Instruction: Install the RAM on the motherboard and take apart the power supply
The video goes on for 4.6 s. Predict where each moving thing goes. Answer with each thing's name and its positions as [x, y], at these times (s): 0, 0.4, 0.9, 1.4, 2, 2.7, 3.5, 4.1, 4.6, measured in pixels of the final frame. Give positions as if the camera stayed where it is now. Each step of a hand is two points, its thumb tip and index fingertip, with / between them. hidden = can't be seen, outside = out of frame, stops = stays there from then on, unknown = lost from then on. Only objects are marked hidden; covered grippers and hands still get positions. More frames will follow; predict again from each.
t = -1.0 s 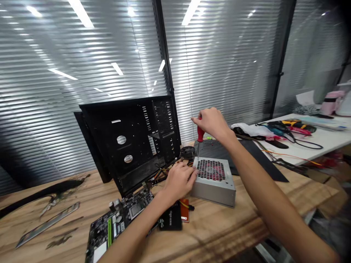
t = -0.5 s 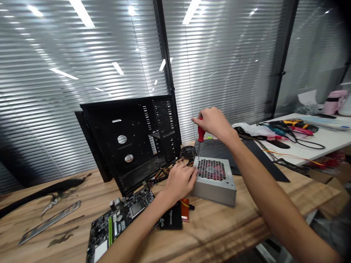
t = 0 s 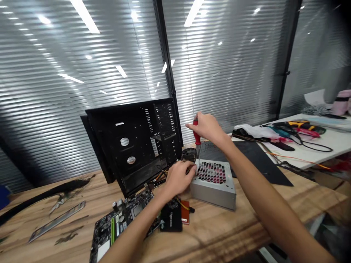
left hand: [195, 166]/[196, 166] [202, 152]/[204, 153] [202, 152]/[202, 152] [201, 152]/[199, 152] [201, 153]/[203, 154] [203, 154]/[201, 153] [203, 156]/[204, 155] [204, 155]/[202, 154] [203, 154]/[199, 155]
right hand: [187, 124]/[195, 120] [190, 121]/[200, 124] [189, 124]/[192, 126] [193, 125]/[191, 122] [193, 126]/[195, 127] [195, 124]/[192, 121] [184, 118]/[188, 125] [187, 111]/[196, 122] [183, 112]/[190, 123]

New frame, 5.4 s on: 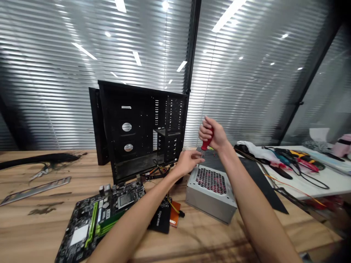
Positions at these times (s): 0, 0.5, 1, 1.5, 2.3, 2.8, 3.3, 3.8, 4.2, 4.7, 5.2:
right hand: [205, 116]/[211, 128] [200, 111]/[203, 123] [198, 114]/[201, 123] [201, 122]/[212, 131] [202, 125]/[214, 132] [204, 123]/[208, 121] [206, 123]/[206, 124] [202, 125]/[206, 124] [200, 127]/[205, 121] [198, 131]/[203, 132] [199, 130]/[205, 127]

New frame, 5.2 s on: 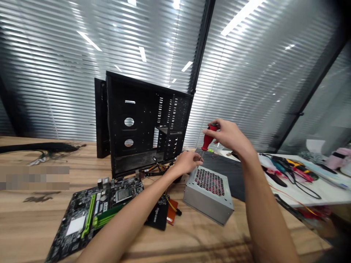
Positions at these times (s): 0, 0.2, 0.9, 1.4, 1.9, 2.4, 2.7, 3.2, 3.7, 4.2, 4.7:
red-handled screwdriver: [206, 145] [206, 146] [207, 143] [208, 143] [207, 145] [211, 149] [227, 150] [231, 152] [233, 154] [233, 151] [231, 153]
left hand: [202, 163]/[203, 162] [202, 163]/[202, 163] [198, 166]/[198, 165] [196, 170]/[196, 166] [185, 173]/[187, 172] [180, 180]/[184, 182] [181, 177]/[186, 178] [188, 165]/[188, 167] [191, 165]/[190, 166] [207, 170]/[204, 166] [208, 171]/[204, 168]
right hand: [203, 131]/[208, 129] [203, 129]/[207, 131] [210, 121]/[213, 122] [210, 121]/[214, 123] [209, 123]/[212, 125] [210, 128]/[214, 130] [225, 129]/[230, 132] [230, 131]/[235, 134] [231, 132]/[236, 136] [233, 130]/[237, 134] [226, 134]/[234, 134]

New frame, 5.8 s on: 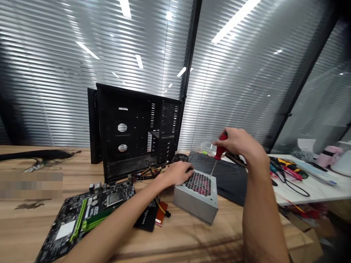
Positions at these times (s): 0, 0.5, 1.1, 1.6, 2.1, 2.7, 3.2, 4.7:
right hand: [214, 143]/[223, 143] [210, 140]/[218, 140] [212, 137]/[222, 142] [211, 138]/[221, 142] [216, 137]/[225, 141] [216, 135]/[224, 140] [216, 138]/[226, 143] [213, 136]/[230, 145]

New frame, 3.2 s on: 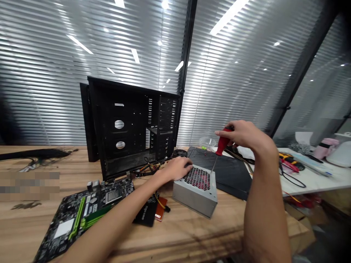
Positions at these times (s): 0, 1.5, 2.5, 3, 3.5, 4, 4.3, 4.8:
right hand: [215, 133]/[225, 137] [212, 131]/[229, 140] [219, 127]/[226, 135] [213, 123]/[222, 133] [210, 119]/[211, 124] [211, 120]/[216, 128] [222, 120]/[226, 129] [228, 126]/[237, 135]

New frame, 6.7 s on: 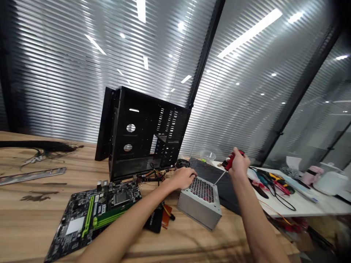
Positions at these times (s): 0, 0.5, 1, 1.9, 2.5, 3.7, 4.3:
red-handled screwdriver: [228, 167] [225, 165] [222, 164] [220, 165] [221, 164] [223, 164] [223, 149]
left hand: [195, 176]/[198, 177] [195, 176]/[198, 177] [195, 176]/[198, 177] [196, 177]/[197, 176] [197, 177]/[197, 177] [195, 177]/[197, 176] [202, 181]/[202, 176]
right hand: [233, 144]/[236, 152] [222, 142]/[229, 144] [224, 138]/[225, 143] [224, 130]/[220, 145] [220, 144]/[230, 153] [225, 158]/[223, 152] [225, 137]/[233, 137]

